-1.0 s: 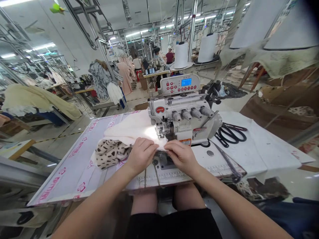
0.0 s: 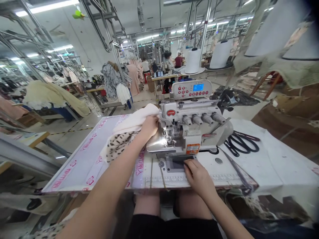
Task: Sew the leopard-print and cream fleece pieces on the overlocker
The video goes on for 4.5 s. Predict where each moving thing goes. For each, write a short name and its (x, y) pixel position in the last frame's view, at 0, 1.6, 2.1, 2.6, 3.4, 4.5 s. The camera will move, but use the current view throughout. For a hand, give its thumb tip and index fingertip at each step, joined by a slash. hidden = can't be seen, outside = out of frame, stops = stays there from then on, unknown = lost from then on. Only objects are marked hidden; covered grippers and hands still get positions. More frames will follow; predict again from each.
joined cream and leopard-print fleece hood: (128, 129) (118, 174) (102, 199) (86, 205) (16, 217) (94, 185)
left hand: (159, 123)/(161, 125) (126, 160)/(124, 153) (70, 195)/(94, 184) (82, 199)/(74, 180) unknown
right hand: (187, 167)/(183, 164) (94, 224)/(82, 224) (143, 200)/(136, 191) (91, 217)/(107, 172) (98, 147)/(113, 126) (126, 172)/(128, 175)

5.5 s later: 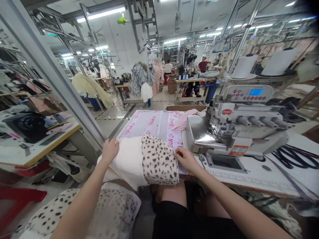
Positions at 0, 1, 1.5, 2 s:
joined cream and leopard-print fleece hood: (144, 161) (140, 166) outside outside
left hand: (117, 143)/(116, 139) (91, 145)/(94, 144) unknown
right hand: (175, 153)/(177, 156) (166, 134)/(169, 137) (125, 167)/(140, 163) (83, 214)/(75, 197)

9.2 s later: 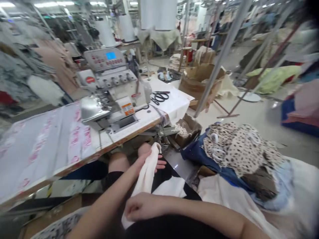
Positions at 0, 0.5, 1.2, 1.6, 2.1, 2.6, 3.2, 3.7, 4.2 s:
cream fleece piece: (147, 181) (143, 186) (136, 185) (118, 184) (68, 204) (87, 181) (100, 178) (89, 162) (91, 152)
left hand: (152, 150)/(161, 158) (152, 165)/(147, 148) (138, 149)/(140, 150) (100, 156)/(109, 153) (61, 181)/(73, 177) unknown
right hand: (127, 223)/(125, 222) (121, 237)/(120, 235) outside (113, 175)/(111, 167) (27, 208)/(51, 200) (90, 174)/(100, 173) (102, 170)/(111, 170) (99, 163)/(101, 152) (92, 118)/(94, 125)

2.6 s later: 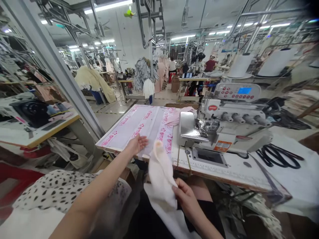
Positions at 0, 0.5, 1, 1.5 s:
cream fleece piece: (162, 183) (169, 189) (171, 169) (182, 167)
right hand: (174, 186)/(178, 191) (179, 188)/(184, 194) (183, 182)/(185, 170) (203, 141)/(197, 145)

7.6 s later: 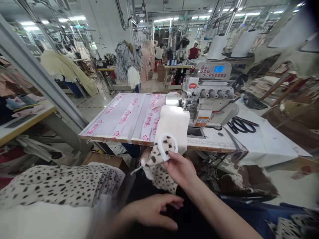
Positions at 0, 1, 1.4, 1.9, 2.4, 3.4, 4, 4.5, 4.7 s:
leopard-print fleece piece with ears: (162, 166) (171, 179) (168, 172) (168, 175) (168, 174) (167, 174) (175, 182) (193, 180) (195, 173)
left hand: (177, 225)/(186, 201) (147, 169)/(151, 164) (144, 167)/(149, 160) (147, 170)/(151, 163) (139, 166)/(150, 161) (144, 166)/(152, 161) (168, 182)/(169, 168) (160, 172)/(165, 173) (147, 161)/(148, 158)
right hand: (168, 153)/(168, 145) (195, 176)/(191, 169) (196, 174)/(190, 168) (198, 174)/(189, 168) (198, 174)/(187, 169) (199, 178)/(190, 172) (178, 175)/(173, 166) (199, 167)/(194, 165) (212, 153)/(209, 149)

